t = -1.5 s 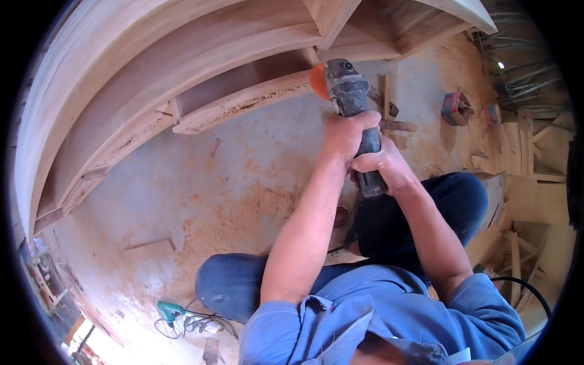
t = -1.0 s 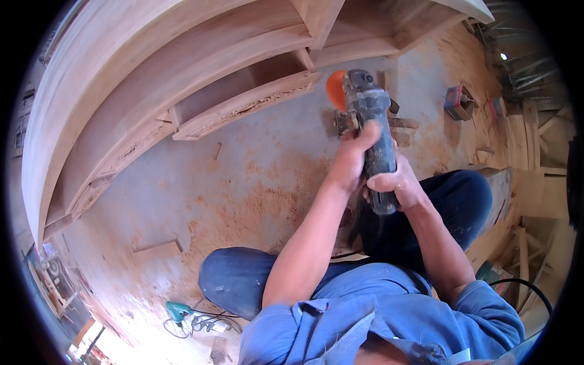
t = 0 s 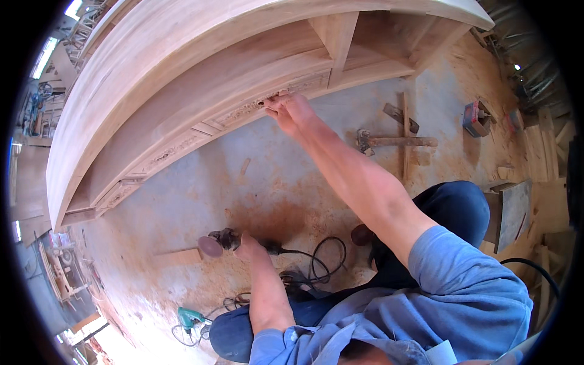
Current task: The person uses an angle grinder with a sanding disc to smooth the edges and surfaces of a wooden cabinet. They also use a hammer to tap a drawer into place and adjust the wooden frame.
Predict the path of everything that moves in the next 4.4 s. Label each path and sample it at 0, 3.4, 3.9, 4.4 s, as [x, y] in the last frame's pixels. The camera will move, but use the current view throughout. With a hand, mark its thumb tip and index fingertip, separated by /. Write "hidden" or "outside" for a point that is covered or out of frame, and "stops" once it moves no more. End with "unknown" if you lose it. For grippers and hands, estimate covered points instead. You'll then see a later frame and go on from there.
carved wooden drawer: [266, 102] [240, 57] stops
left hand: [245, 233]/[241, 241] [82, 49]/[82, 41] [81, 57]/[84, 32] [89, 58]/[89, 28]

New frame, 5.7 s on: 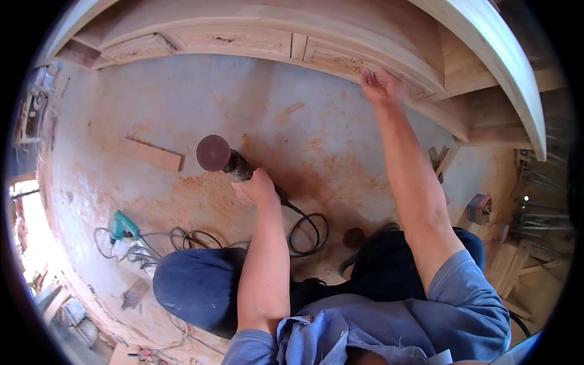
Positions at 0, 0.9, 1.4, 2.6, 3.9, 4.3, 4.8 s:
angle grinder with orange sanding disc: [244, 171] [251, 178] [264, 137] [420, 193] [425, 170] stops
carved wooden drawer: [365, 69] [373, 79] [365, 96] stops
left hand: [259, 173]/[242, 177] [260, 170]/[256, 170] [255, 156]/[258, 132] [427, 181]/[418, 186] [425, 163]/[420, 166] [423, 164]/[418, 167] [430, 165]/[424, 168]
right hand: [380, 66]/[382, 65] [377, 85]/[381, 79] [270, 185]/[245, 162] [414, 213]/[402, 204] [421, 186]/[410, 179] stops

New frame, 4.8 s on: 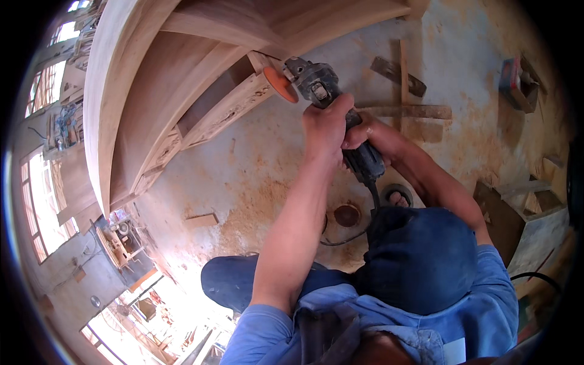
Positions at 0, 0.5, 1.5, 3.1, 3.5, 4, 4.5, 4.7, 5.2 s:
angle grinder with orange sanding disc: [338, 113] [342, 111] [344, 121] [218, 170] stops
left hand: [347, 95]/[346, 105] [352, 94]/[348, 103] [371, 128]/[359, 121] [224, 173]/[229, 174] [223, 173]/[229, 174] [223, 174]/[228, 173] [222, 176]/[227, 176] stops
right hand: [344, 139]/[333, 136] [350, 129]/[341, 133] [360, 178]/[355, 151] [221, 194]/[224, 182] stops

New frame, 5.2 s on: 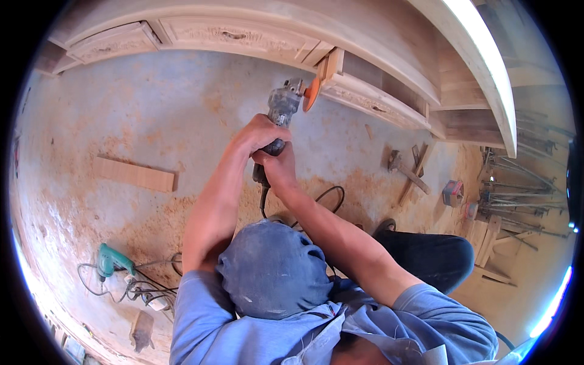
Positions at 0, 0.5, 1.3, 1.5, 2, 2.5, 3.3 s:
angle grinder with orange sanding disc: [277, 125] [261, 127] [278, 120] [282, 123] [254, 162] [233, 162] [182, 213]
carved wooden drawer: [379, 99] [379, 99] [379, 99] [379, 99] [379, 99] [375, 97] [374, 79]
left hand: [287, 136]/[277, 138] [276, 134]/[271, 136] [290, 130]/[282, 132] [293, 133]/[285, 132] [211, 156]/[274, 144] [244, 159]/[242, 155] [193, 197]/[185, 204]
right hand: [258, 154]/[264, 147] [248, 166]/[255, 152] [257, 150]/[266, 137] [255, 156]/[273, 138] [287, 209]/[250, 198] [378, 101]/[371, 97] [387, 80]/[378, 72]

